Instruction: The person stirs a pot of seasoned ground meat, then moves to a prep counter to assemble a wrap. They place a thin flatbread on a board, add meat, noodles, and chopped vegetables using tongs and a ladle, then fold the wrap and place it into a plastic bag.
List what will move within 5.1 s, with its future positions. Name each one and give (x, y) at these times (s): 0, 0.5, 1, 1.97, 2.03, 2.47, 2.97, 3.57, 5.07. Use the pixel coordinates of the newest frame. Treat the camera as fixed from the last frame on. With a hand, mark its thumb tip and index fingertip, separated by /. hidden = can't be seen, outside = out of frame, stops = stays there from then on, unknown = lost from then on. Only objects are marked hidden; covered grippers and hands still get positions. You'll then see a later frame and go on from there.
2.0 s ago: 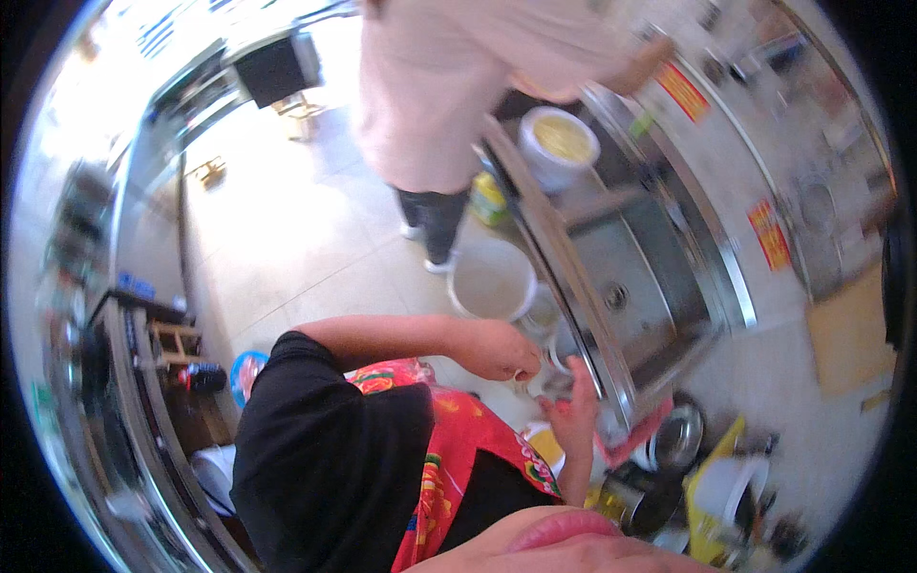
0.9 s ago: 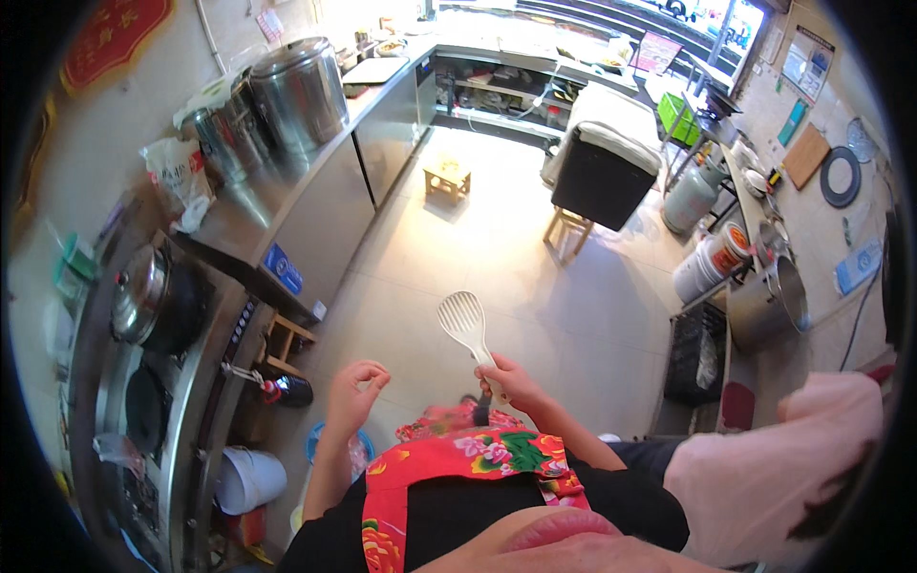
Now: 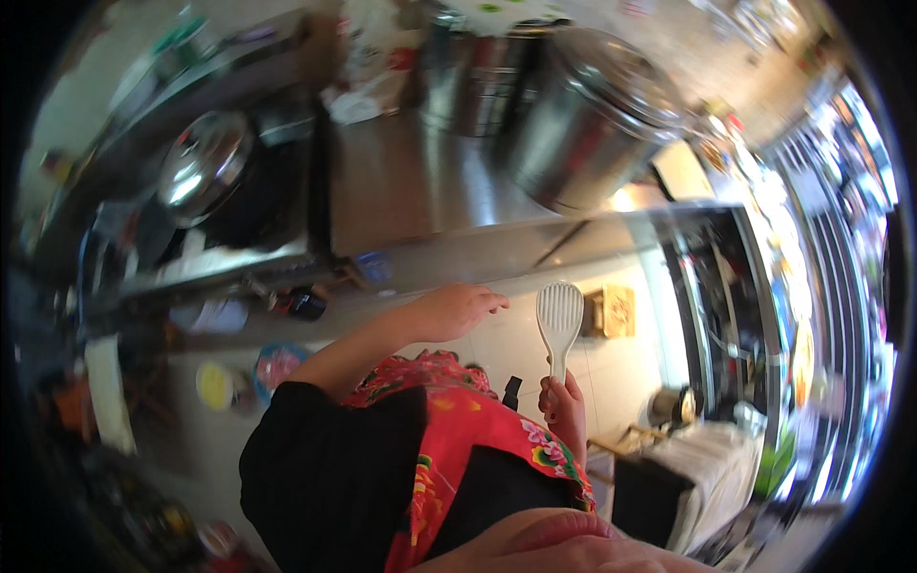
white plastic rice paddle: (559, 331) (465, 246) (379, 207) (229, 193) (226, 196) (219, 213) (226, 211) (239, 199) (240, 189)
domed steel pot lid: (203, 165) (203, 165) (231, 182) (127, 303) (130, 317) (142, 367) (167, 402) (168, 412) (175, 409)
left hand: (480, 312)/(501, 303) (246, 233)/(243, 228) (222, 154)/(209, 159) (116, 323)/(120, 308) (124, 336)/(127, 317) (153, 384)/(147, 363) (191, 411)/(179, 395) (190, 424)/(178, 404) (205, 414)/(191, 399)
right hand: (553, 379)/(549, 362) (488, 283)/(476, 272) (397, 249)/(390, 237) (251, 183)/(251, 180) (241, 186)/(249, 187) (232, 199)/(248, 205) (235, 199)/(254, 198) (257, 179)/(261, 178) (253, 163)/(256, 160)

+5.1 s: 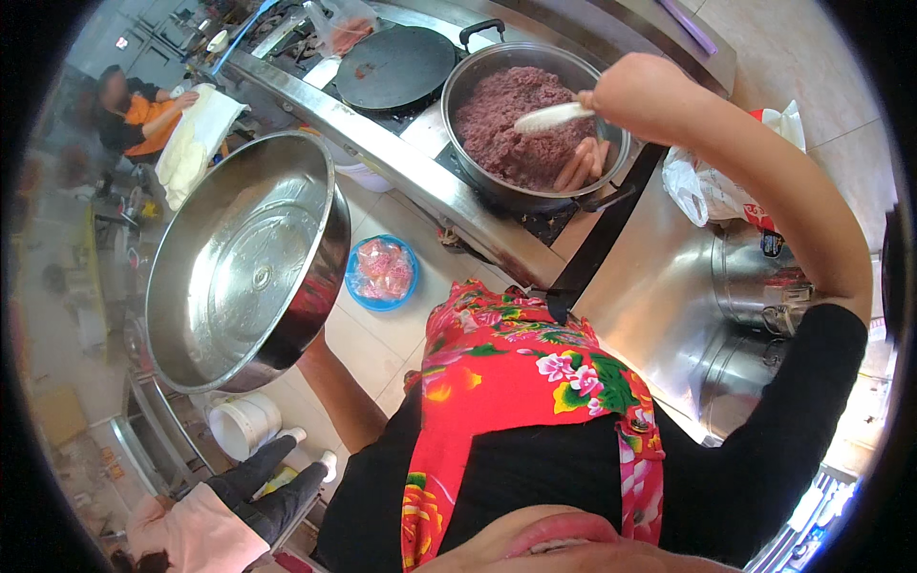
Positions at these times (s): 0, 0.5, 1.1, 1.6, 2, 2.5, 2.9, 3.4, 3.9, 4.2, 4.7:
white plastic rice paddle: (553, 116) (553, 137) (528, 129) (567, 93) (550, 102) (524, 94) (533, 61) (523, 66) (547, 85) (511, 67) (521, 74)
domed steel pot lid: (246, 262) (254, 260) (269, 229) (268, 261) (265, 259) (260, 270) (252, 279) (255, 279) (261, 281) (262, 279) (260, 308)
left hand: (280, 292)/(275, 271) (278, 291)/(277, 269) (276, 268)/(288, 240) (293, 292)/(293, 273) (277, 298)/(283, 271) (273, 310)/(279, 284) (265, 315)/(270, 290) (270, 314)/(278, 290) (275, 310)/(278, 296) (279, 307)/(282, 294) (277, 343)/(283, 319)
right hand: (604, 110)/(605, 106) (600, 128)/(602, 126) (563, 137)/(566, 137) (607, 96)/(597, 86) (591, 115)/(595, 113) (546, 103)/(563, 107) (569, 69)/(572, 66) (553, 77)/(564, 80) (587, 103)/(587, 101) (538, 69)/(548, 70) (554, 88)/(559, 89)

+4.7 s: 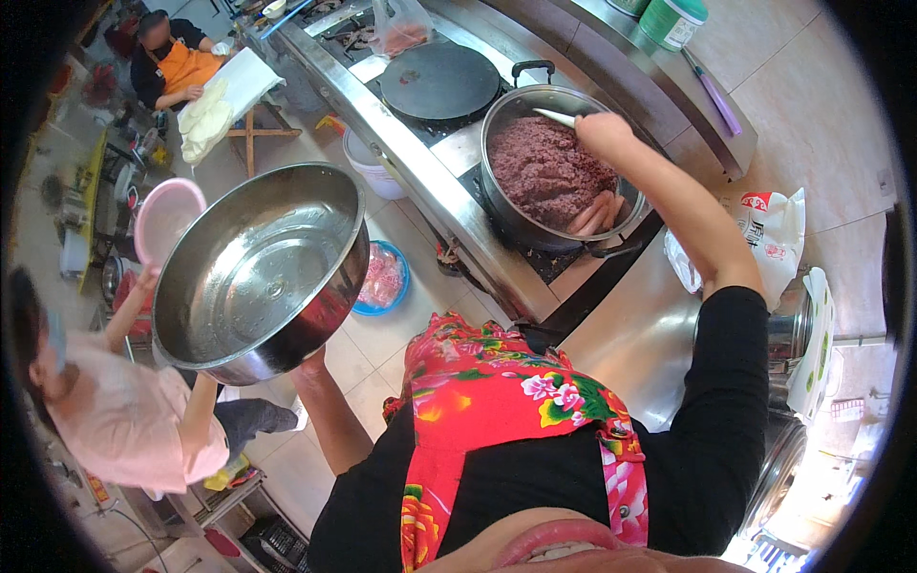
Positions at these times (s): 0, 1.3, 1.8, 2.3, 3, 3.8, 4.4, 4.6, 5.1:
white plastic rice paddle: (560, 117) (518, 149) (526, 165) (562, 149) (658, 329) (616, 310) (614, 304) (600, 313) (600, 313)
domed steel pot lid: (261, 272) (270, 250) (268, 263) (267, 237) (553, 144) (538, 151) (502, 143) stops
left hand: (268, 312)/(281, 290) (269, 288)/(282, 263) (269, 302)/(288, 275) (265, 282)/(278, 258) (547, 104)/(528, 93) (548, 118)/(539, 97) (393, 369)/(379, 366) (374, 420)/(363, 428) (370, 400)/(365, 412)
right hand: (587, 137)/(591, 139) (535, 152)/(539, 142) (534, 160)/(548, 152) (601, 157)/(584, 140) (636, 373)/(636, 345) (586, 347)/(606, 335) (601, 331)/(623, 315) (566, 319)/(576, 293) (494, 371)/(487, 350)

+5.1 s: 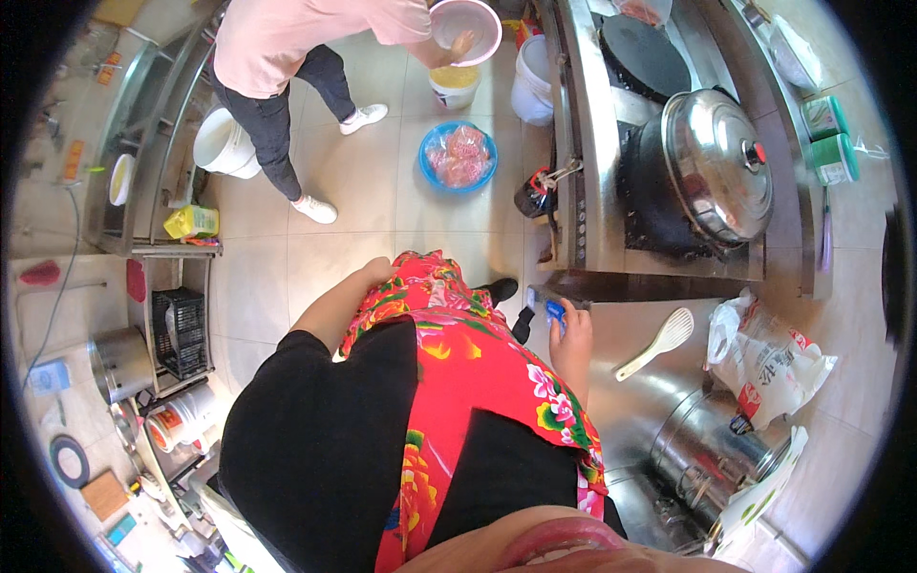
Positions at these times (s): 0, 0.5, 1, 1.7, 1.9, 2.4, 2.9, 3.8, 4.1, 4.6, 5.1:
left hand: (402, 272)/(386, 279) (354, 310)/(353, 306) (462, 287)/(451, 281) (477, 434)/(475, 426) (475, 455)/(474, 447) (468, 507)/(466, 502) (410, 537)/(409, 532) (450, 569)/(447, 565) (431, 541)/(432, 536) (429, 558)/(428, 554) (445, 562)/(443, 558)
right hand: (555, 322)/(565, 301) (473, 398)/(483, 383) (429, 478)/(443, 474) (378, 521)/(385, 519) (377, 538)/(384, 535) (350, 548)/(355, 546) (328, 563)/(333, 561) outside outside outside outside

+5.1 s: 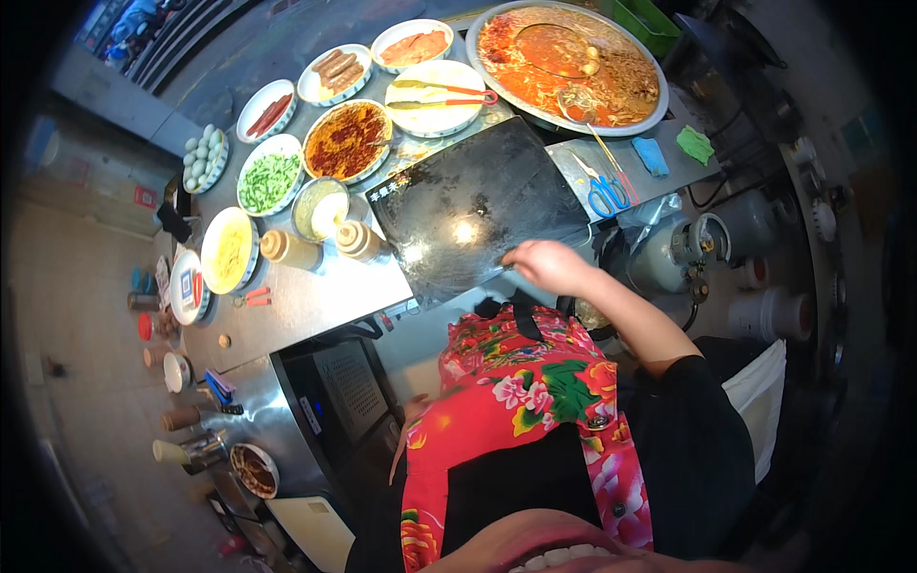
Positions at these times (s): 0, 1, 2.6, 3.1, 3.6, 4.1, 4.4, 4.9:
metal skimmer ladle with red handle: (589, 125) (586, 88) (557, 58) (566, 63) (592, 62) (612, 114) stops
left hand: (427, 392)/(431, 384) (462, 338)/(457, 334) (453, 356)/(454, 349) (462, 369)/(456, 364) (460, 351)/(459, 345) (455, 335)/(454, 338) (447, 308)/(444, 315) (584, 297)/(571, 301)
right hand: (522, 270)/(510, 263) (642, 119)/(628, 105) (580, 72)/(578, 73) (595, 78)/(586, 80) (624, 99)/(616, 89) (645, 177)/(644, 152) (637, 307)/(639, 281) (742, 421)/(745, 418)

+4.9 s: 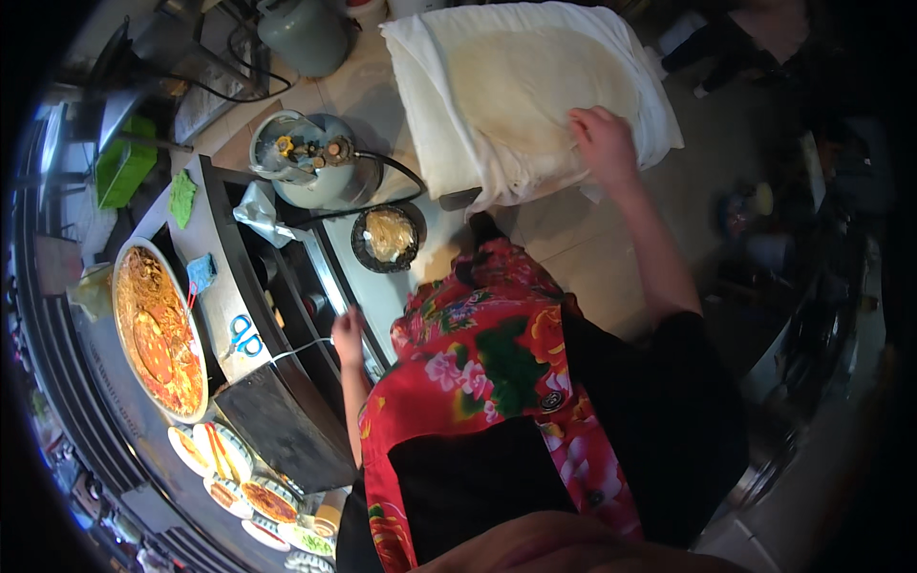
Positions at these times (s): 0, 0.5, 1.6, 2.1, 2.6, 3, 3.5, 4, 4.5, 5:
thin round flatbread: (537, 89) (537, 89) (567, 64) outside outside (322, 357) (248, 447) (257, 441) stops
left hand: (350, 306)/(356, 312) (546, 127)/(555, 111) outside/(573, 5) outside outside (265, 431)/(267, 417) (269, 463)/(267, 457) (312, 438)/(303, 438) (308, 425)/(310, 430) (266, 379)/(252, 375)
right hand: (561, 131)/(559, 122) (562, 143)/(568, 145) (623, 60)/(620, 62) outside outside (248, 260)/(254, 258) (236, 400)/(235, 388) (313, 366)/(289, 377) (467, 223)/(442, 208) (600, 68)/(614, 39)

